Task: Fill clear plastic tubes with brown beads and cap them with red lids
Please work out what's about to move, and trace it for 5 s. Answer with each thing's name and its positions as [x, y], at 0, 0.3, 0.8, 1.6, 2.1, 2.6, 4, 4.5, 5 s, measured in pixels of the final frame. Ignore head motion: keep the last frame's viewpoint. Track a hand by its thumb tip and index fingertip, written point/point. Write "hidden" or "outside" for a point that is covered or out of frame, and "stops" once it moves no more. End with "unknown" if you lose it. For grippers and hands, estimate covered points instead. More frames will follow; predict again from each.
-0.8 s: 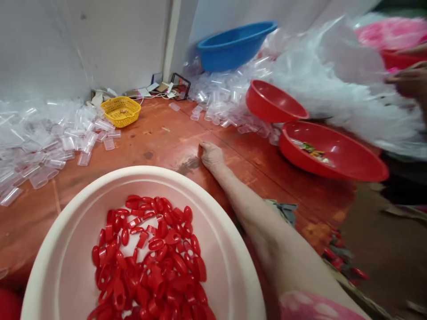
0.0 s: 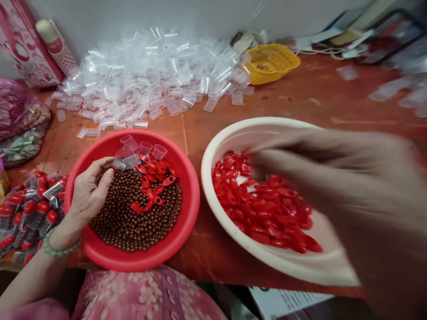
clear plastic tube: hidden [114, 164] [116, 160] [100, 200] [94, 201] [88, 201] [70, 200] [70, 200] [70, 196]
red plastic lid: hidden [133, 207] [131, 211] [122, 211] hidden hidden [115, 184] [93, 192] [98, 194]
left hand: [114, 170]/[115, 159] [123, 191]/[130, 190] [116, 168]/[120, 168] [99, 201]/[109, 195] [82, 201]/[93, 186] [87, 209]/[84, 184] [96, 207]/[99, 198] [96, 202]/[99, 195] [93, 194]/[99, 184]
right hand: [239, 172]/[228, 173] [155, 193]/[158, 201] [135, 215]/[135, 209] [112, 205]/[113, 199] [117, 206]/[118, 206] [101, 211]/[98, 200] [115, 191]/[119, 181] [103, 191]/[106, 182] [110, 190]/[119, 191]

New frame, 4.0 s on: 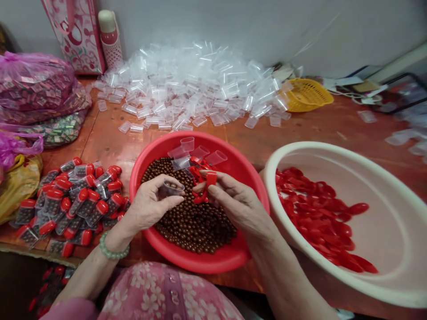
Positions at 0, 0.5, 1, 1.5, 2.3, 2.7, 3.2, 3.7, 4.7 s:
clear plastic tube: [171, 189] [168, 189] [163, 185] [159, 188] [163, 193] [162, 197] [159, 196] [163, 197] [152, 191]
red plastic lid: [211, 180] [195, 184] [186, 188] [183, 191] [189, 193] [168, 186] [167, 185] [169, 186] [158, 181]
left hand: [186, 201]/[184, 192] [188, 196]/[181, 189] [181, 187]/[179, 177] [179, 190]/[177, 182] [183, 200]/[183, 188] [184, 204]/[186, 204] [182, 202]/[182, 205] [188, 206]/[182, 205] [174, 194]/[174, 201]
right hand: [206, 187]/[198, 177] [205, 184]/[198, 176] [194, 185]/[195, 188] [186, 195]/[188, 187] [193, 191]/[196, 184] [172, 185]/[177, 181] [172, 186]/[178, 184] [176, 190]/[178, 186] [157, 209]/[155, 177]

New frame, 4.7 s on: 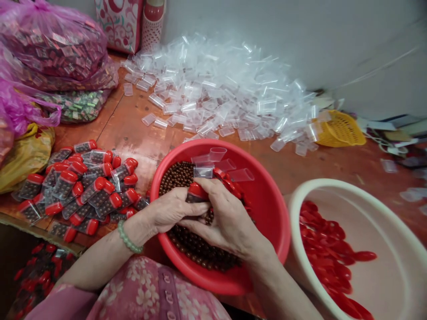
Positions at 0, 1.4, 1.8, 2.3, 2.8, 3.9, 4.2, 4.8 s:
clear plastic tube: [195, 200] [195, 205] [193, 204] [190, 200] [191, 202] [190, 203] [189, 203] [189, 209]
left hand: [223, 210]/[208, 214] [217, 213]/[204, 226] [193, 173]/[204, 209] [184, 165]/[207, 202] [185, 165]/[201, 204] [196, 172]/[201, 200] [196, 178]/[202, 199] [189, 180]/[203, 195]
right hand: [185, 217]/[191, 182] [183, 214]/[195, 185] [175, 211]/[197, 174] [176, 214]/[189, 176] [203, 192]/[201, 186] [175, 217]/[196, 183] [178, 211]/[192, 186] [180, 211]/[189, 183]

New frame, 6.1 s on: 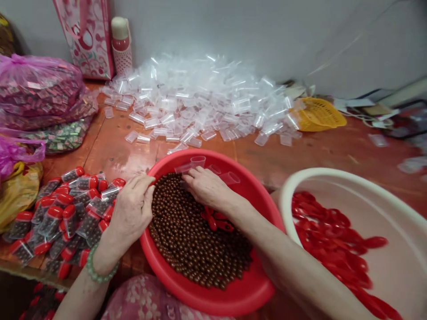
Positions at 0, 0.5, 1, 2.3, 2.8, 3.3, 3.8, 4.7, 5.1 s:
clear plastic tube: [186, 180] hidden hidden [184, 222] [180, 216] [179, 224] [181, 224] [178, 218] [178, 217]
red plastic lid: hidden hidden hidden hidden hidden [213, 205] [216, 205] [207, 226] [203, 232]
left hand: [153, 187]/[159, 181] [160, 200]/[170, 192] [163, 198]/[169, 190] [189, 232]/[196, 215] [188, 229]/[192, 210] [188, 228]/[195, 221] [193, 233]/[194, 226] [199, 228]/[187, 219] [199, 230]/[189, 220]
right hand: [190, 186]/[186, 184] [181, 200]/[172, 193] [169, 212]/[158, 205] [188, 230]/[182, 218] [204, 216]/[203, 201] [209, 211]/[216, 208] [210, 209]/[210, 196] [216, 234]/[207, 223] [203, 238]/[191, 229]

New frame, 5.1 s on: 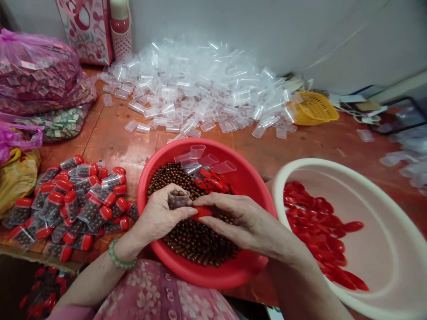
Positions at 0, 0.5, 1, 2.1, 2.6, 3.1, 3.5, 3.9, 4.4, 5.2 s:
clear plastic tube: [178, 200] [184, 201] [184, 194] [182, 193] [183, 190] [181, 191] [181, 194] [178, 194] [173, 211] [79, 190]
red plastic lid: [202, 212] [221, 190] [216, 185] [194, 179] [193, 174] [186, 180] [185, 185] [180, 185] [174, 197] [84, 181]
left hand: [199, 211]/[188, 202] [195, 210]/[199, 200] [199, 209]/[202, 195] [193, 200]/[193, 199] [195, 198]/[194, 194] [197, 200]/[192, 199] [197, 201]/[191, 203] [194, 196]/[190, 200] [174, 180]/[184, 201] [88, 186]/[86, 179]
right hand: [202, 217]/[190, 210] [224, 192]/[235, 187] [216, 187]/[225, 181] [195, 181]/[198, 174] [196, 176]/[201, 171] [191, 184]/[189, 176] [189, 193]/[185, 182] [172, 209]/[178, 178] [165, 213]/[168, 187] [199, 183]/[196, 174]

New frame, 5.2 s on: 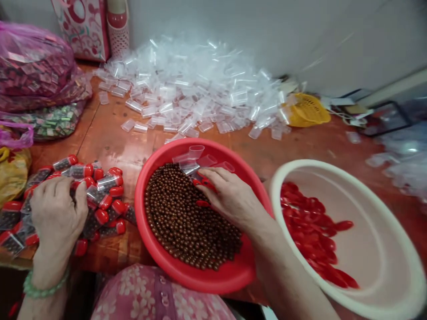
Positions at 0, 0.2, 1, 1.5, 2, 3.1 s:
clear plastic tube: hidden hidden hidden [174, 180] [164, 207] hidden
left hand: [82, 189]/[80, 181] [91, 185]/[89, 175] [167, 197]/[168, 203] [173, 192]/[172, 196] [161, 182]/[166, 187] [162, 176]/[165, 181]
right hand: [198, 185]/[195, 175] [197, 179]/[195, 176] [181, 165]/[181, 160] [173, 182]/[170, 180] [168, 219]/[153, 200] [169, 229]/[159, 215]

